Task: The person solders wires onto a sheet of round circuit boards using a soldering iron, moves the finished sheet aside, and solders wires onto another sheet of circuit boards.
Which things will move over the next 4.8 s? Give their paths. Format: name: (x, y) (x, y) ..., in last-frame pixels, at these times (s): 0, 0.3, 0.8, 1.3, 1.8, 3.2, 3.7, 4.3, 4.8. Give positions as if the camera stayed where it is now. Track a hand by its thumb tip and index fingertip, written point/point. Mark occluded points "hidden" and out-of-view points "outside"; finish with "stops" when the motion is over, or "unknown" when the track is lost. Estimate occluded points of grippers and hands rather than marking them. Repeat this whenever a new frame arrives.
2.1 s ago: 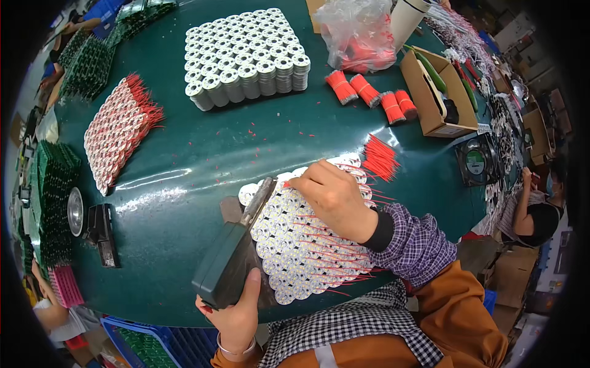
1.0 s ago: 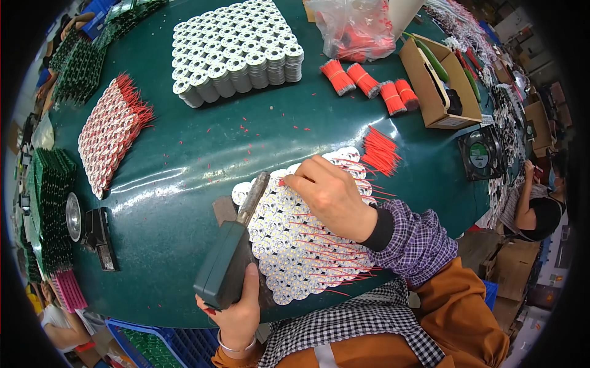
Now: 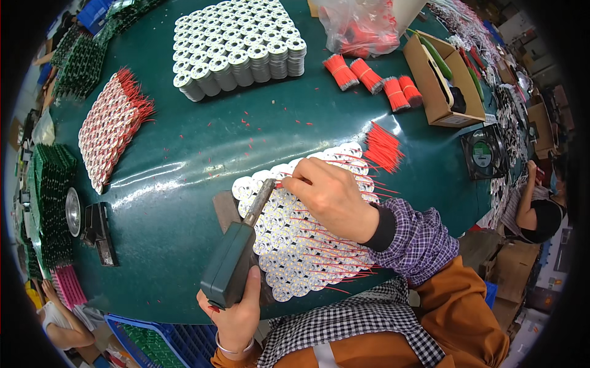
dark green soldering gun: (233, 253) (224, 259) (229, 267) (240, 264) (242, 263) (236, 271) (225, 278) (201, 264) (216, 254)
small bunch of red wires: (280, 185) (280, 185) (289, 195) (290, 195) (291, 194) (285, 201) (285, 201) (268, 185) (265, 181)
left hand: (252, 271)/(235, 258) (247, 274)/(230, 263) (247, 282)/(225, 267) (259, 280)/(243, 269) (265, 279)/(248, 271) (254, 286)/(239, 279) (248, 290)/(232, 281) (226, 280)/(201, 263) (238, 270)/(220, 260)
right hand: (296, 190)/(292, 184) (295, 190)/(293, 184) (310, 205)/(301, 196) (308, 203)/(298, 195) (308, 203)/(299, 195) (300, 208)/(298, 202) (302, 209)/(297, 202) (285, 188)/(278, 184) (282, 184)/(281, 184)

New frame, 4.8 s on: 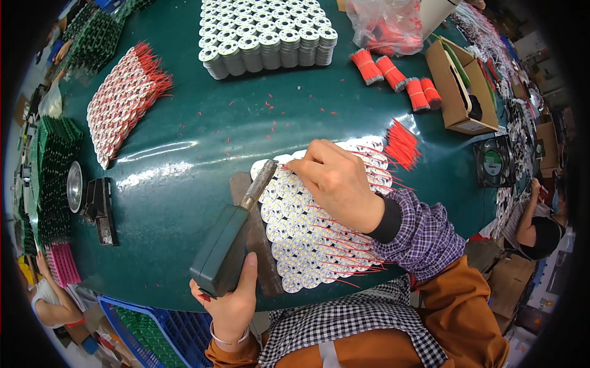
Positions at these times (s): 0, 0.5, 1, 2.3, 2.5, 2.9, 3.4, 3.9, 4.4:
dark green soldering gun: (226, 239) (231, 236) (213, 249) (212, 252) (217, 248) (223, 245) (227, 256) (234, 254) (220, 258)
small bunch of red wires: (285, 167) (285, 166) (285, 165) (281, 172) (281, 172) (281, 173) (293, 184) stops
left hand: (248, 257)/(230, 246) (258, 257)/(244, 248) (237, 266)/(215, 252) (234, 267)/(217, 258) (239, 265)/(223, 256) (243, 263)/(229, 257) (244, 273)/(227, 263) (252, 271)/(239, 266) (244, 272)/(229, 266)
right hand: (302, 171)/(300, 172) (306, 174)/(302, 172) (302, 171)/(300, 168) (296, 176)/(291, 172) (296, 176)/(292, 173) (298, 175)/(292, 173) (308, 190)/(305, 187) stops

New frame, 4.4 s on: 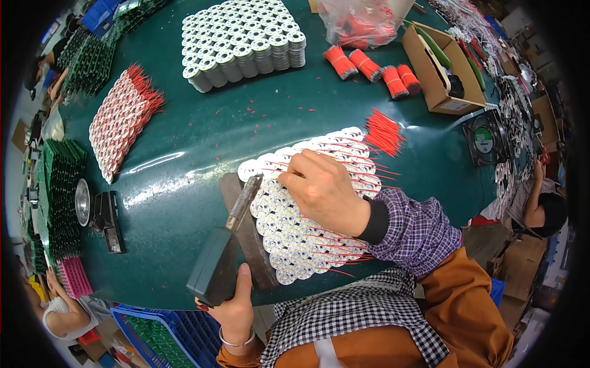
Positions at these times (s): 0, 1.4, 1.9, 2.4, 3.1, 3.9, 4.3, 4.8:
dark green soldering gun: (218, 255) (202, 261) (198, 262) (193, 269) (224, 252) (229, 250) (217, 263) (233, 265)
small bunch of red wires: hidden (373, 123) (377, 112) (339, 139) (272, 189) (271, 189) (276, 191) (283, 201)
left hand: (242, 268)/(227, 262) (228, 274)/(213, 266) (226, 273)/(216, 268) (221, 279)/(200, 268) (243, 269)/(227, 260) (243, 267)/(230, 266) (241, 274)/(226, 267) (252, 278)/(237, 268)
right hand: (294, 182)/(291, 181) (381, 121)/(381, 119) (388, 115)/(387, 114) (368, 115)/(366, 115) (290, 196)/(281, 190) (288, 197)/(280, 189) (293, 199)/(289, 193) (300, 208)/(295, 202)

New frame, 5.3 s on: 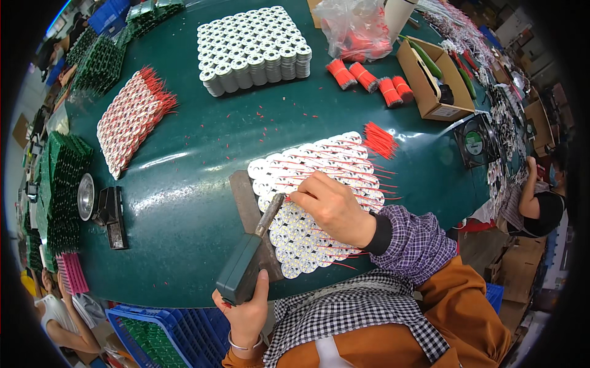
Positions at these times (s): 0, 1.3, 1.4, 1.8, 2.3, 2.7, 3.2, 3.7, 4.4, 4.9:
dark green soldering gun: (245, 258) (246, 258) (246, 258) (234, 265) (236, 268) (242, 267) (238, 271) (232, 278) (247, 277) (250, 275)
small bunch of red wires: (289, 199) (288, 197) (288, 197) (288, 197) (284, 205) (284, 204) (284, 203) (308, 208) (293, 215) (292, 215)
left hand: (261, 274)/(243, 265) (269, 278)/(241, 269) (270, 278)/(242, 269) (253, 277)/(238, 270) (254, 281)/(239, 270) (258, 280)/(242, 273) (260, 283)/(246, 278) (249, 288)/(234, 276) (264, 290)/(249, 280) (268, 289)/(250, 280)
right hand: (305, 205)/(301, 199) (306, 206)/(304, 201) (306, 206)/(304, 201) (306, 205)/(304, 200) (302, 211)/(293, 203) (301, 210)/(294, 203) (299, 210)/(296, 204) (325, 216)/(319, 209) (309, 219)/(303, 214) (311, 218)/(300, 212)

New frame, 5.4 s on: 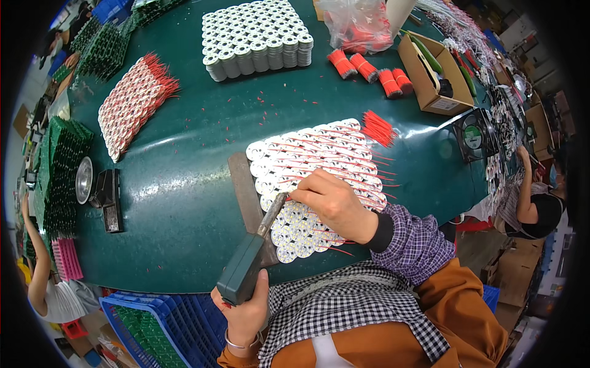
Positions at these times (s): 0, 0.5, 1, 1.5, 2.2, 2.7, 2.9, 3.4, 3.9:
dark green soldering gun: (246, 258) (235, 271) (241, 269) (240, 270) (239, 269) (241, 268) (235, 275) (245, 279) (251, 276)
small bunch of red wires: (289, 198) (290, 201) (287, 204) (286, 203) (288, 203) (287, 203) (288, 202) (297, 213) (296, 213)
left hand: (263, 274)/(251, 268) (255, 284)/(238, 270) (261, 283)/(245, 270) (258, 284)/(243, 275) (255, 281)/(242, 272) (261, 282)/(245, 276) (254, 284)/(243, 278) (264, 292)/(247, 278) (271, 288)/(259, 284)
right hand: (305, 203)/(298, 196) (308, 207)/(301, 200) (300, 210)/(298, 204) (300, 211)/(297, 204) (304, 211)/(303, 206) (297, 210)/(304, 206) (299, 210)/(304, 206) (314, 219)/(305, 212) (313, 220)/(305, 213)

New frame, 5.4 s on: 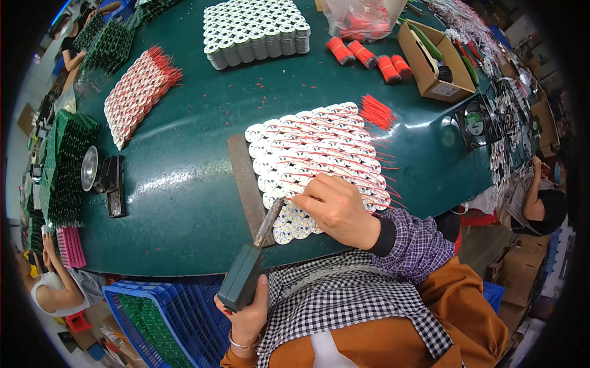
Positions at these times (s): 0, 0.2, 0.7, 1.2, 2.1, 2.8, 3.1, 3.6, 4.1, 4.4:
dark green soldering gun: (244, 267) (234, 277) (247, 278) (253, 277) (252, 276) (252, 276) (242, 281) (218, 268) (223, 265) (224, 264)
small bunch of red wires: (290, 200) (290, 200) (301, 209) (301, 210) (302, 209) (302, 210) (301, 209) hidden hidden hidden
left hand: (262, 278)/(251, 270) (256, 285)/(242, 275) (264, 290)/(248, 276) (270, 287)/(259, 279) (271, 287)/(255, 279) (271, 286)/(257, 281) (263, 289)/(250, 279) (252, 283)/(228, 266) (255, 288)/(257, 284) (253, 288)/(254, 281)
right hand: (308, 205)/(300, 200) (307, 205)/(298, 201) (313, 215)/(308, 210) (313, 215)/(308, 211) (314, 214)/(309, 211) (313, 213)/(310, 210) (312, 213)/(310, 210) (371, 134)/(370, 130) (372, 107)/(373, 106) (377, 109)/(377, 106)

